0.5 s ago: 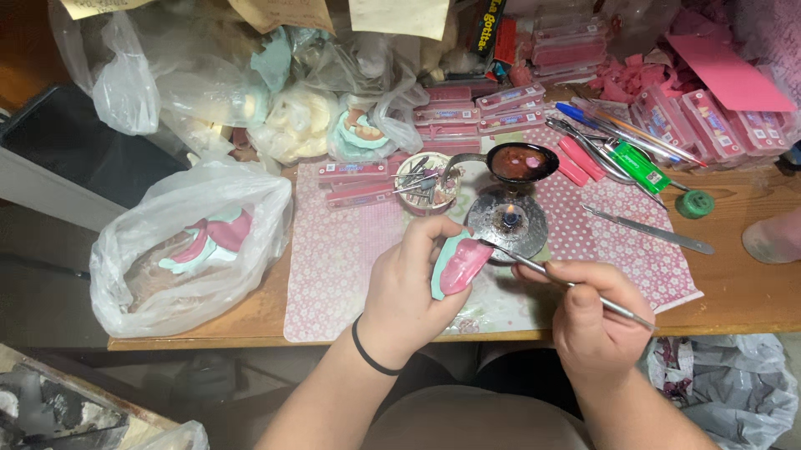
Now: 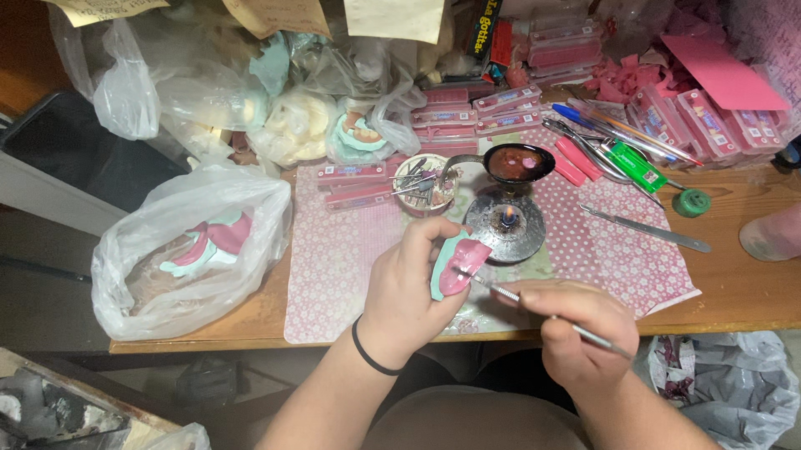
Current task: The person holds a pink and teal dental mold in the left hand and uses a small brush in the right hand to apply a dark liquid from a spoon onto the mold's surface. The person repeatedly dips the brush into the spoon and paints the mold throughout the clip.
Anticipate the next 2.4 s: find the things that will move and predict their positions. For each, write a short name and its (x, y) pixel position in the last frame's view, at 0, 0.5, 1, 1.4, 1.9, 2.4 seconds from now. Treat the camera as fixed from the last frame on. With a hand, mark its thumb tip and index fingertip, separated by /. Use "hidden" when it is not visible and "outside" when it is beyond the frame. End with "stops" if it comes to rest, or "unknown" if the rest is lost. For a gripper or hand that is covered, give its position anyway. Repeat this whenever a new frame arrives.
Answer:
pink and teal dental mold: (458, 265) (456, 264) (455, 262) (454, 261) (455, 265) (435, 245)
thin metal wax tool: (546, 314) (557, 313) (529, 335) (523, 332) (554, 286) (622, 206)
left hand: (460, 282)/(452, 234) (463, 275)/(448, 230) (458, 280)/(449, 231) (456, 281)/(447, 230) (467, 272)/(452, 230) (451, 250)/(432, 217)
right hand: (550, 327)/(528, 303) (557, 325)/(537, 300) (530, 347)/(505, 322) (525, 350)/(502, 319) (560, 300)/(543, 271) (624, 198)/(606, 190)

